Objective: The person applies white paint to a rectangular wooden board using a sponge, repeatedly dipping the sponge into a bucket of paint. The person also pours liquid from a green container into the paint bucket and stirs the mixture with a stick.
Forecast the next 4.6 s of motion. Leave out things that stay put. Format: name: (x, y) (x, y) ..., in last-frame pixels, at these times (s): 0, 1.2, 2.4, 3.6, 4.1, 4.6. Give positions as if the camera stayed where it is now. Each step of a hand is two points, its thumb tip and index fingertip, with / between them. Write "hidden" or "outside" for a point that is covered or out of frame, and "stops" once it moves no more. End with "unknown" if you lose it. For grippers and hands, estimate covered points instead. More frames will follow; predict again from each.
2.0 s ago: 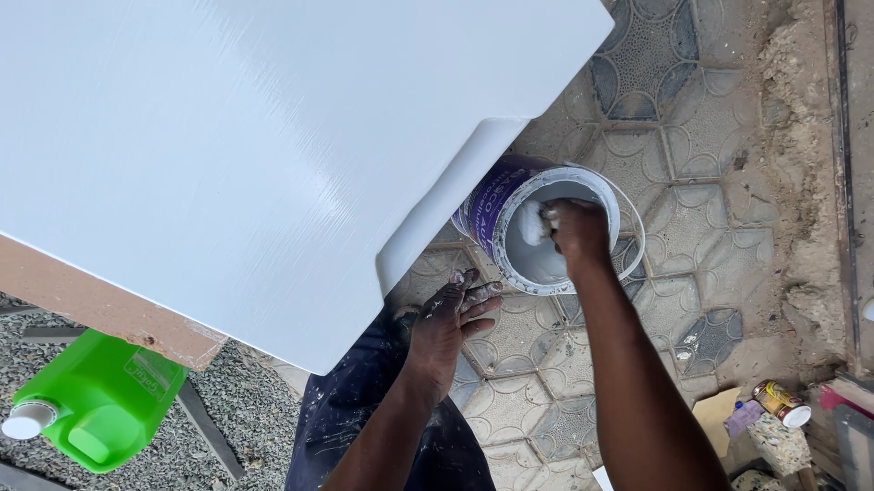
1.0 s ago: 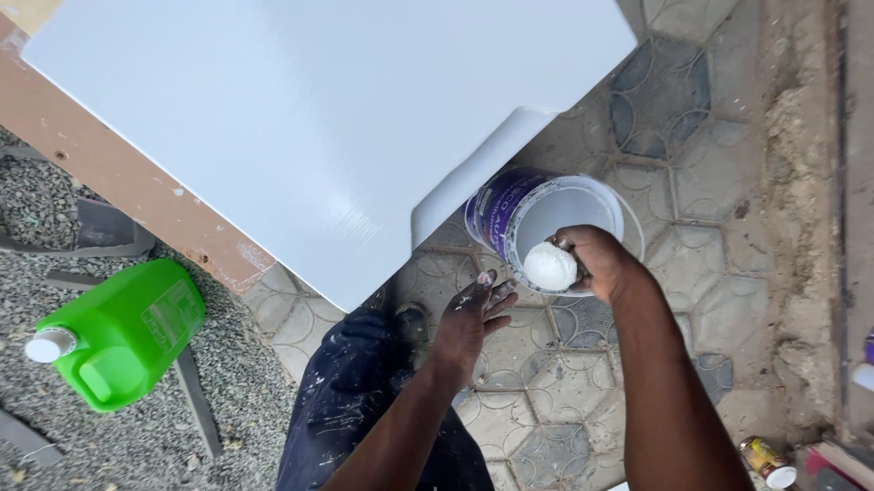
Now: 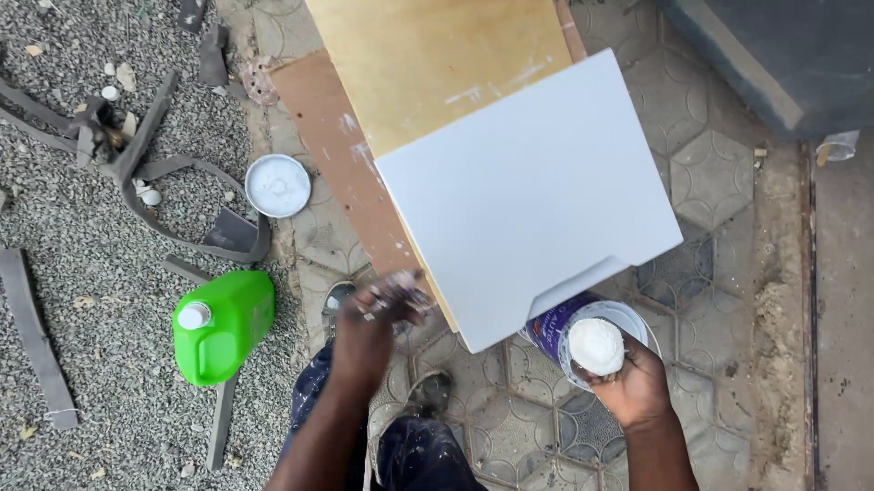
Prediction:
paint-soaked white sponge: (597, 346) (488, 129) (665, 42) (516, 132) (543, 115) (415, 153)
left hand: (409, 293)/(424, 275) (374, 124)/(368, 121) (402, 62)/(374, 84) (398, 72)/(387, 91) (415, 77)/(379, 88) (411, 78)/(377, 90)
right hand: (619, 334)/(595, 321) (472, 135)/(477, 125) (657, 47)/(667, 39) (506, 133)/(509, 131) (549, 116)/(545, 110) (418, 158)/(420, 149)

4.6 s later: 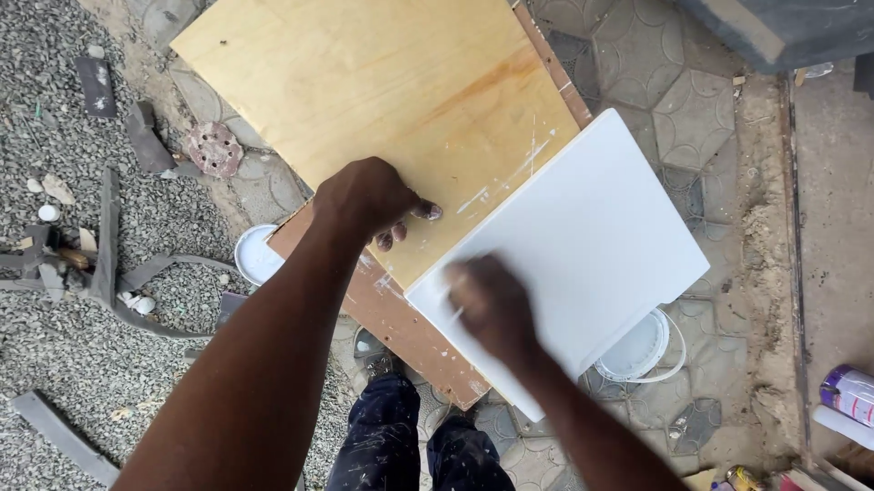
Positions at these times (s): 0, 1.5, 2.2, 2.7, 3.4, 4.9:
paint-soaked white sponge: (453, 281) (603, 314) (606, 336) (635, 351) (570, 270) (541, 274)
left hand: (434, 217)/(404, 241) (635, 442)/(613, 409) (628, 443)/(607, 418) (620, 455)/(603, 479) (376, 273)/(391, 297) (392, 241)/(385, 284)
right hand: (459, 287)/(457, 274) (602, 314)/(598, 310) (621, 335)/(615, 332) (647, 334)/(637, 332) (568, 273)/(570, 255) (550, 278)/(547, 269)

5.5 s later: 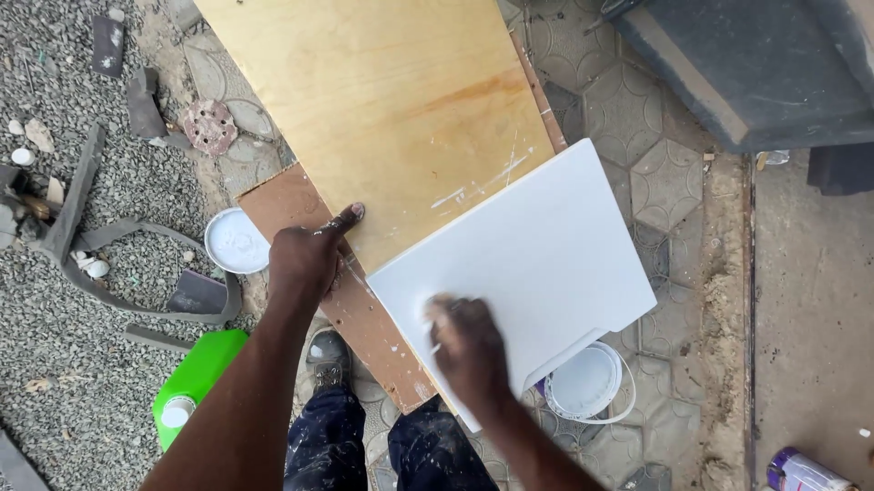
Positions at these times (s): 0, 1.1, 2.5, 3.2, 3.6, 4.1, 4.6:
paint-soaked white sponge: (436, 308) (641, 148) (572, 358) (557, 346) (562, 361) (554, 371) (580, 385)
left hand: (357, 211)/(343, 254) (361, 204)/(346, 259) (556, 460)/(553, 462) (535, 456)/(532, 461) (535, 460)/(532, 465) (534, 461)/(528, 470) (467, 438)/(474, 447)
right hand: (441, 316)/(434, 302) (643, 152)/(644, 139) (568, 360)/(571, 353) (555, 346)/(551, 347) (573, 358)/(576, 361) (566, 365)/(570, 366) (591, 373)/(579, 370)

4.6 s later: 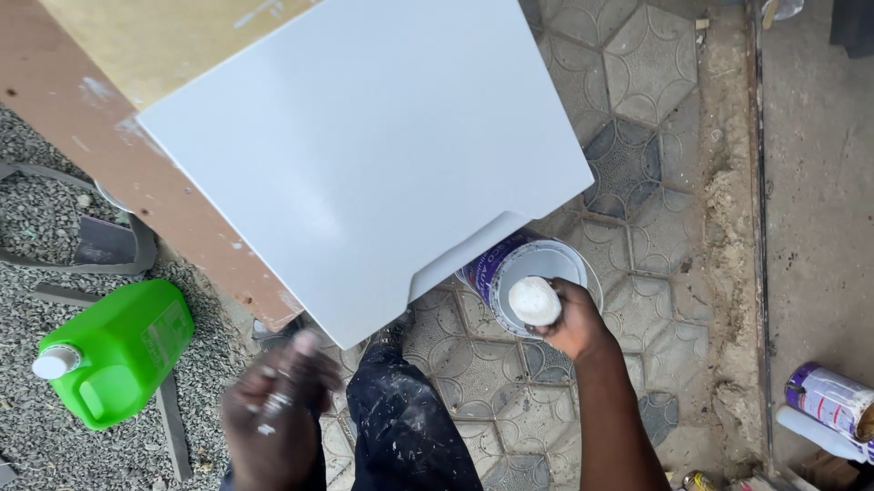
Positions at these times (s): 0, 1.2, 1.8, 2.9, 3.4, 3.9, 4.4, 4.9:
paint-soaked white sponge: (534, 300) (338, 244) (289, 267) (550, 80) (206, 275) (590, 50) (254, 228) outside
left hand: (317, 346)/(333, 359) (130, 72)/(146, 154) (132, 70)/(125, 154) (137, 73)/(125, 150) (129, 59)/(97, 143) (130, 74)/(120, 145) (133, 77)/(123, 143) (145, 71)/(117, 153)
right hand: (545, 283)/(533, 284) (355, 244)/(351, 228) (307, 265)/(307, 250) (546, 82)/(549, 71) (239, 308)/(206, 262) (581, 51)/(589, 40) (260, 253)/(239, 225) outside

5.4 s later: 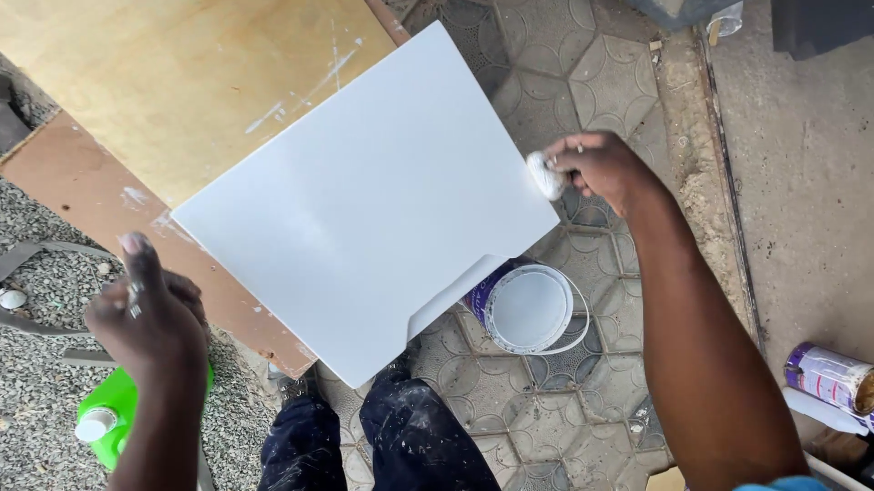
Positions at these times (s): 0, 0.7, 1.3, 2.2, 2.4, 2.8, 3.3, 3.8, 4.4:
paint-soaked white sponge: (546, 173) (496, 63) (570, 294) (511, 284) (511, 294) (501, 310) (511, 313) (538, 279) (383, 315)
left hand: (140, 238)/(194, 296) (512, 356)/(497, 342) (506, 372)/(490, 359) (493, 394)/(480, 374) (493, 397)/(480, 378) (487, 403)/(474, 383) (474, 409)/(463, 389) (461, 410)/(452, 387) (453, 411)/(443, 391)
right hand: (551, 162)/(544, 159) (507, 75)/(498, 57) (580, 290)/(574, 280) (509, 284)/(509, 286) (517, 285)/(513, 284) (515, 306)/(508, 302) (521, 301)/(524, 306) (563, 284)/(548, 267) (408, 317)/(396, 300)

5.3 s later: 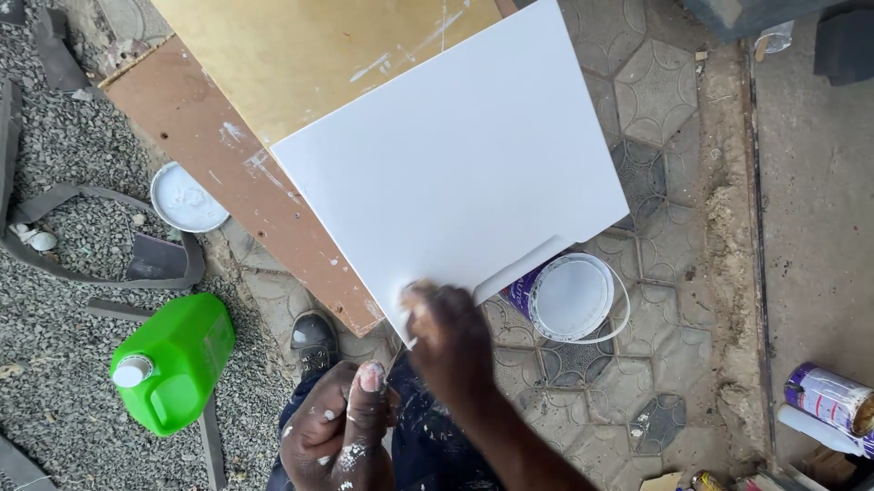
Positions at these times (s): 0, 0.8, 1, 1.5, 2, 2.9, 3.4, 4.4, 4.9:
paint-soaked white sponge: (412, 299) (345, 317) (457, 241) (662, 145) (643, 238) (576, 247) (671, 198) (564, 289) (542, 279)
left hand: (374, 369)/(395, 426) (408, 368)/(429, 415) (441, 360)/(458, 409) (524, 338)/(532, 384) (605, 334)/(606, 377) (575, 356)/(573, 403) (549, 376)/(547, 424) (539, 404)/(525, 375) (546, 396)/(532, 366)
right hand: (420, 320)/(413, 292) (360, 329)/(350, 312) (459, 248)/(454, 237) (668, 140)/(671, 130) (646, 229)/(638, 224) (588, 252)/(583, 240) (676, 199)/(678, 191) (557, 289)/(557, 284) (541, 278)/(535, 279)

